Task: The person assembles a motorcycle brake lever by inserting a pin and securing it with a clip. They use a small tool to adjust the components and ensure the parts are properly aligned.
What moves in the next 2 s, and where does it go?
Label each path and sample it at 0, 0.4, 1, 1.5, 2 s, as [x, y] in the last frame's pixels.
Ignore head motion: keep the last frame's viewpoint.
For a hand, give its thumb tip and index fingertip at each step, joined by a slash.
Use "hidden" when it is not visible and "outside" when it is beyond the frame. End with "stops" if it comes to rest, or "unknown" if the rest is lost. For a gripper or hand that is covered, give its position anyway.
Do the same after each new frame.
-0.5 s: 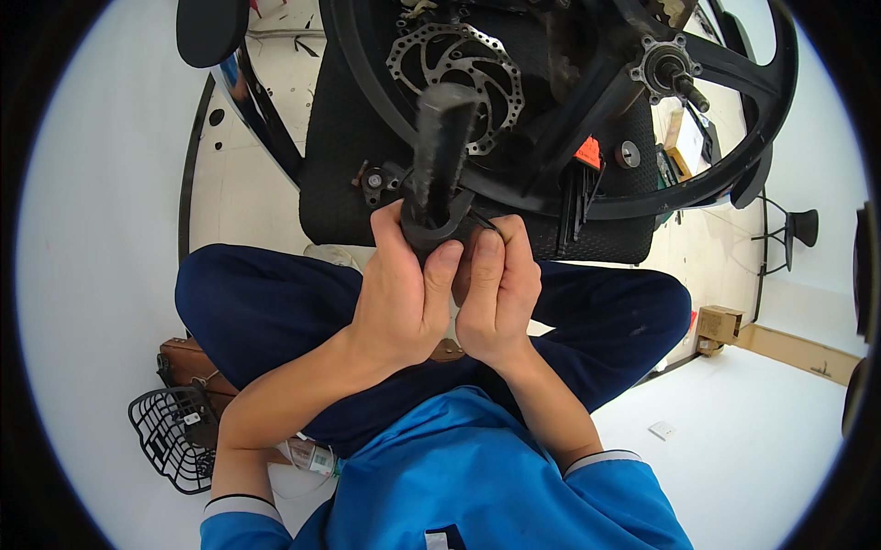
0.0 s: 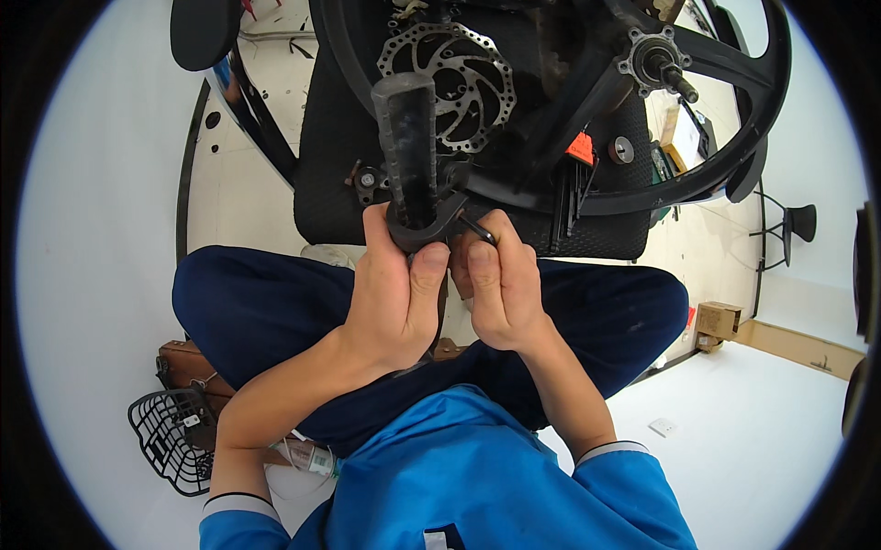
black metal bicycle stem tube: [420, 227] [409, 224] [438, 213] [427, 271] [430, 268]
black hex key: [483, 232] [472, 227] [494, 209] [488, 250] [481, 246]
left hand: [443, 248]/[416, 208] [420, 238]/[412, 200] [389, 173]/[428, 178] [389, 194]/[412, 216] [392, 189]/[406, 238]
right hand: [462, 242]/[450, 237] [451, 238]/[450, 221] [496, 214]/[475, 244] [481, 262]/[470, 281] [465, 259]/[463, 260]

